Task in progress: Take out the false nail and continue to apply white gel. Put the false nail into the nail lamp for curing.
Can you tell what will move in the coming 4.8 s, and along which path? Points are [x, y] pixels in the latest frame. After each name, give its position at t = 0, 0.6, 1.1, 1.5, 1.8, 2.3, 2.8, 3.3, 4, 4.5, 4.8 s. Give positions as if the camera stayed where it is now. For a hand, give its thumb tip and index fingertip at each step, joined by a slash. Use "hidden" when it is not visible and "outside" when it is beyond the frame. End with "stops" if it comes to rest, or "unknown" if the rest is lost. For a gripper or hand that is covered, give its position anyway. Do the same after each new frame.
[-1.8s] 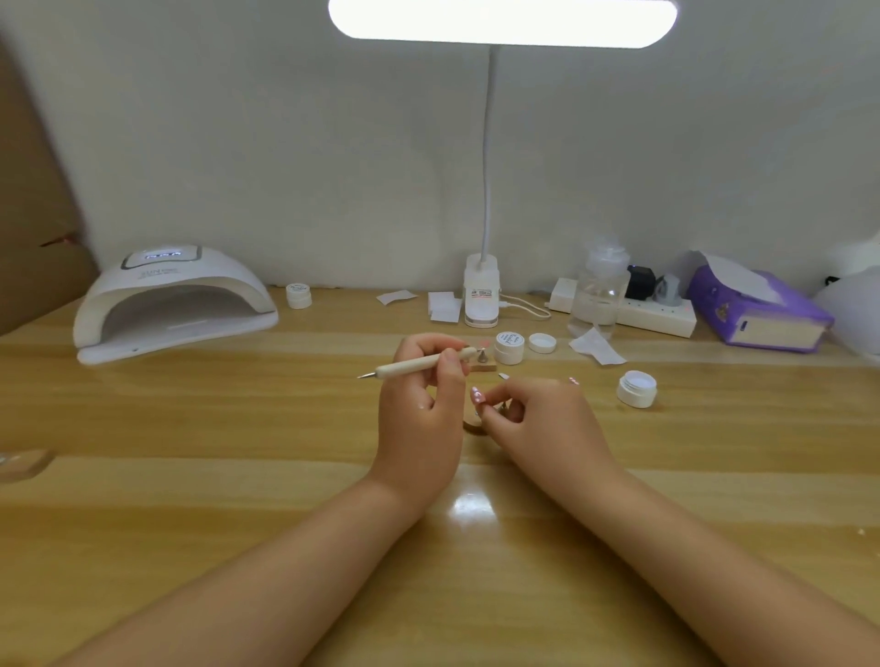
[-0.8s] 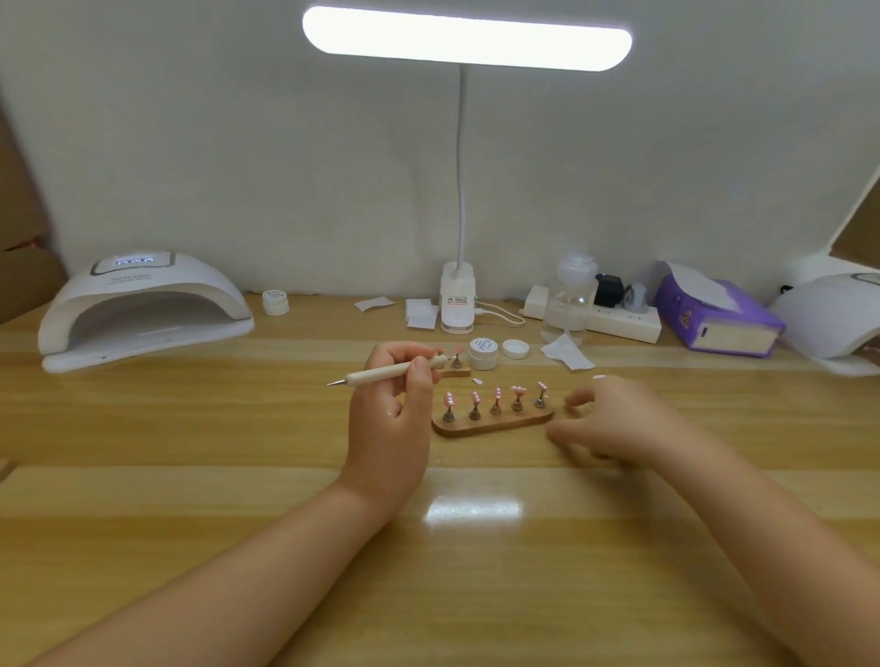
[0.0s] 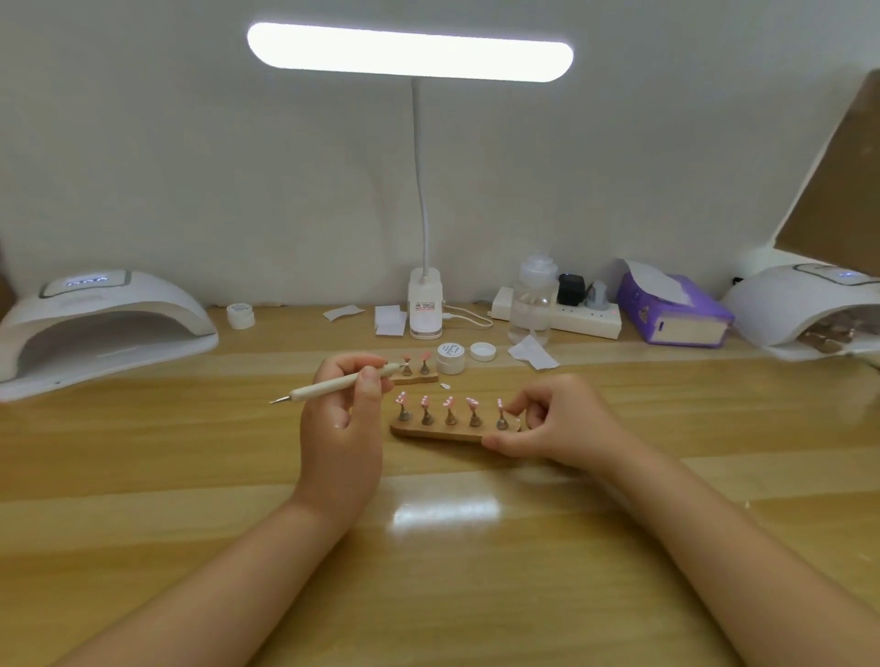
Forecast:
cream dotting pen: [337, 384] [493, 346] [639, 367] [633, 363] [631, 363] [632, 363] [642, 366] [640, 367] [630, 364] stops
oval wooden false nail holder: [455, 429] [765, 378] [736, 374] stops
pink false nail on metal stand: [403, 407] [707, 350] [704, 343] stops
wooden holder with decorated nails: [825, 337] [825, 337] [825, 337] [825, 337] [835, 337] [842, 365] [857, 356] [875, 347] outside hidden hidden
wooden holder with decorated nails: [851, 333] [851, 333] [851, 333] [851, 333] [851, 333] [851, 333] [851, 333] [851, 333] [849, 330] [840, 334] [850, 355]
left hand: [370, 365]/[386, 364] [516, 336]/[542, 340] [660, 362]/[678, 370] [654, 354]/[671, 360] [650, 355]/[668, 360] [654, 355]/[669, 361] [661, 359]/[678, 365] [661, 359]/[679, 366] [651, 355]/[669, 362] stops
right hand: [482, 443]/[504, 421] [752, 397]/[800, 398] [748, 415]/[782, 424] [855, 358]/[855, 374] [821, 340]/[834, 366] [836, 382]/[853, 396] [813, 367]/[842, 387] [826, 364]/[859, 386] [852, 346]/[857, 359] [836, 344]/[863, 357] [842, 369]/[848, 387]

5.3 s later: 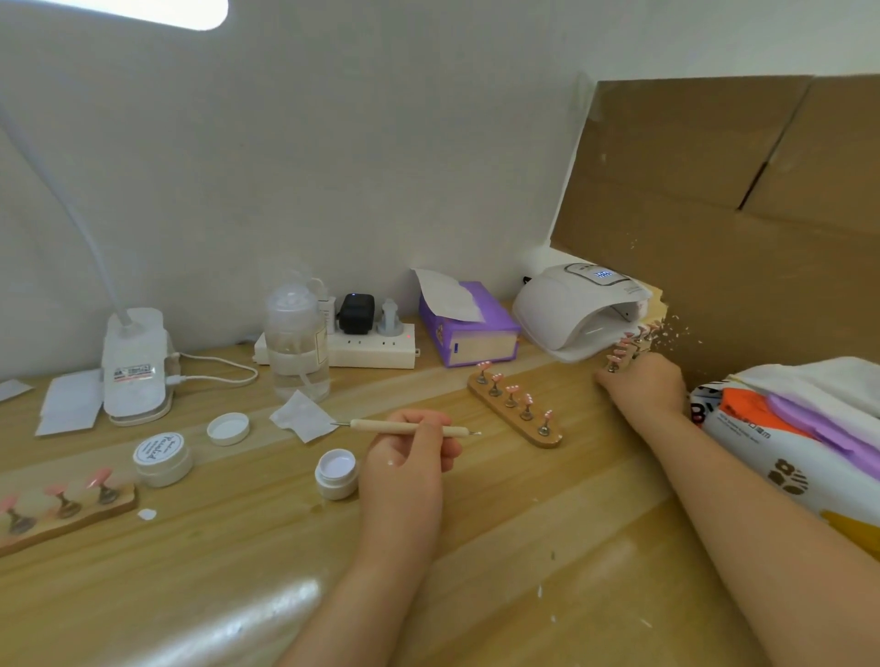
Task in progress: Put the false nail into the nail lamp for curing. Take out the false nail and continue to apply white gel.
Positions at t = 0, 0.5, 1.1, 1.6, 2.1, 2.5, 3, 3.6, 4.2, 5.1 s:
cream dotting pen: [408, 429] [406, 429] [396, 427] [404, 426] [400, 427] [407, 426] [408, 427] [406, 430] [414, 428] outside
oval wooden false nail holder: [514, 410] [514, 410] [514, 410] [573, 382] [628, 359] [608, 340] [593, 334] [587, 342] stops
pink false nail on metal stand: [483, 373] [483, 373] [483, 373] [543, 349] hidden hidden hidden hidden hidden hidden
wooden holder with decorated nails: [626, 352] [622, 342] [655, 341] [655, 341] [655, 341] hidden hidden hidden hidden hidden
left hand: [430, 415]/[448, 421] [428, 413]/[447, 421] [419, 414]/[439, 419] [425, 415]/[445, 421] [423, 413]/[443, 421] [430, 412]/[449, 416] [428, 414]/[447, 418] [429, 414]/[449, 422] [433, 417]/[451, 426] outside
right hand: [605, 376]/[624, 388] [606, 367]/[604, 387] [559, 448]/[551, 418] [580, 406]/[610, 413] [615, 361]/[634, 391] [599, 353]/[624, 370] [584, 338]/[596, 353] [597, 283]/[593, 287] [574, 306]/[598, 272] [125, 537]/[143, 527]

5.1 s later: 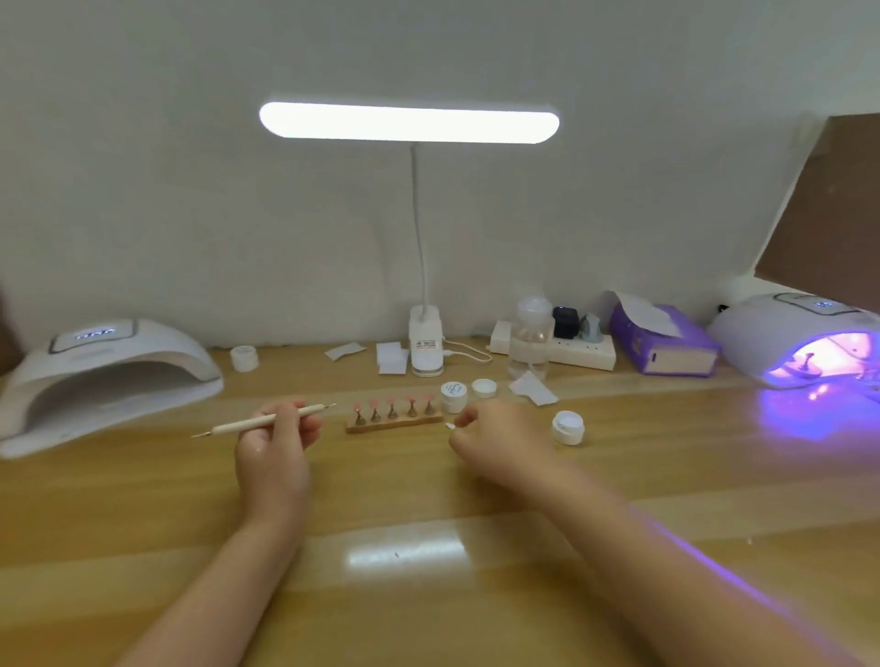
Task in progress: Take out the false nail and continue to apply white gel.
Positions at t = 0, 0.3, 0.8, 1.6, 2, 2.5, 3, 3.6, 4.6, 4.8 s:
cream dotting pen: [267, 419] [290, 411] [294, 410] [313, 421] [326, 425] [327, 424] [380, 432] [400, 452] [386, 441] [367, 426]
narrow wooden false nail holder: [395, 421] [394, 422] [392, 422] [433, 483] [438, 493] stops
open white gel jar: [568, 428] [568, 428] [568, 428] [568, 428] [568, 428] [565, 428] [474, 459] [462, 476] stops
pink false nail on metal stand: [429, 406] [428, 406] [430, 407] [481, 462] stops
left hand: [286, 401]/[305, 402] [305, 397]/[321, 396] [314, 395]/[334, 403] [330, 408]/[350, 414] [346, 412]/[366, 418] [346, 412]/[367, 419] [410, 424]/[423, 440] [434, 453]/[440, 464] [416, 426]/[423, 450] [385, 408]/[404, 441]
right hand: [459, 428]/[457, 430] [441, 428]/[440, 413] [438, 431]/[429, 403] [475, 466]/[473, 453] [537, 418]/[564, 399] [549, 436]/[578, 426] [465, 485]/[482, 455] [452, 500]/[470, 477] stops

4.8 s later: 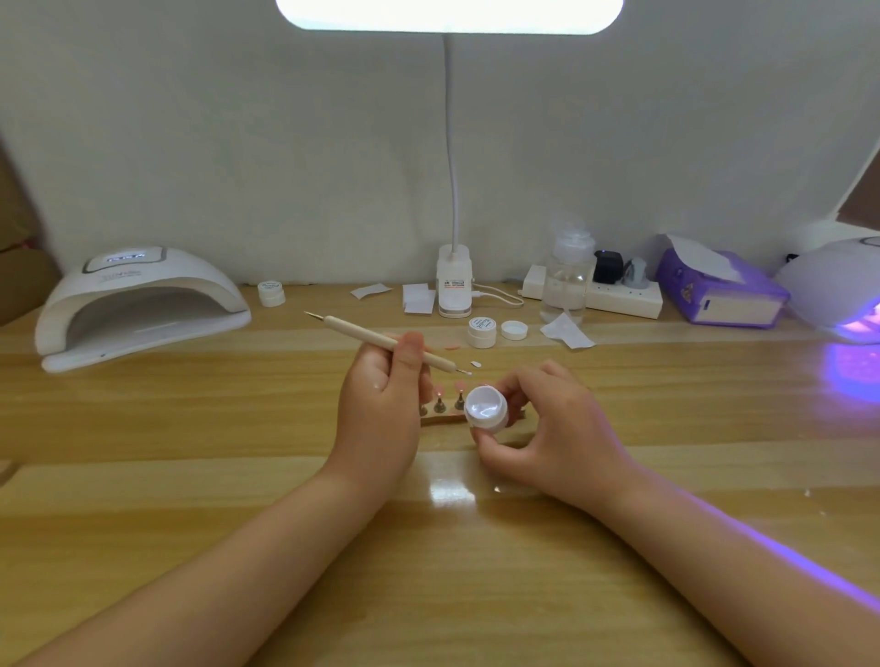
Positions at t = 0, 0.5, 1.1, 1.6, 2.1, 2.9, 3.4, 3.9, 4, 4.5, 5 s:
cream dotting pen: [389, 344] [368, 350] [359, 357] [361, 355] [372, 357] [412, 372] stops
open white gel jar: [485, 408] [495, 391] [557, 378] stops
pink false nail on metal stand: [508, 396] [508, 396] [508, 396] [508, 396] [507, 395] [487, 396] stops
left hand: [409, 325]/[428, 361] [377, 326]/[397, 359] [368, 336]/[387, 357] [371, 336]/[393, 358] [386, 339]/[408, 364] [451, 365]/[458, 371] stops
right hand: [475, 432]/[491, 408] [475, 413]/[507, 395] [544, 386]/[571, 363] [506, 395]/[518, 398] [503, 388]/[496, 390] [492, 406]/[479, 399] stops

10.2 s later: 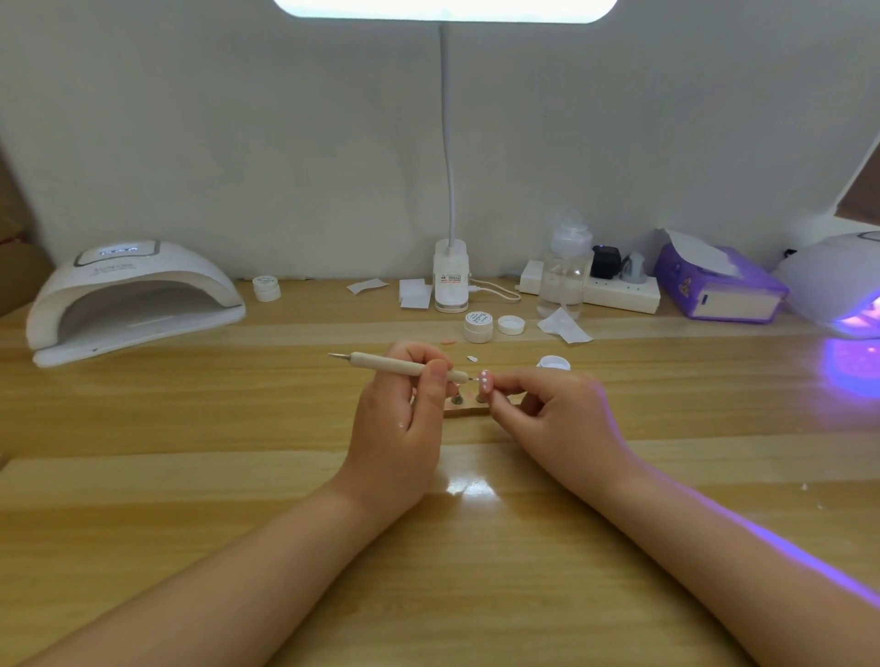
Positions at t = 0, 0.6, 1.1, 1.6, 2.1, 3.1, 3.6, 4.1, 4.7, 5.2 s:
cream dotting pen: [406, 367] [416, 370] [414, 372] [395, 368] [392, 364] [398, 366] [394, 366] [409, 368] [415, 369] [375, 341]
open white gel jar: [553, 366] [553, 366] [553, 366] [553, 366] [553, 366] [553, 366] [549, 354] [482, 390] [480, 392] [485, 385]
pink false nail on metal stand: [487, 384] [486, 383] [486, 382] [501, 366] [509, 377] [508, 392] [508, 392] [508, 392] [508, 392] hidden
left hand: [440, 358]/[455, 366] [449, 363]/[464, 372] [448, 365]/[464, 372] [431, 353]/[446, 356] [423, 351]/[439, 354] [430, 355]/[445, 359] [429, 349]/[444, 355] [445, 363]/[452, 372] [448, 364]/[457, 378] [394, 325]/[415, 341]
right hand: [487, 388]/[477, 386] [487, 389]/[477, 383] [485, 389]/[476, 385] [495, 370]/[489, 374] [504, 376]/[504, 397] [550, 370]/[588, 339] [536, 364]/[560, 353] [479, 407]/[510, 385] stops

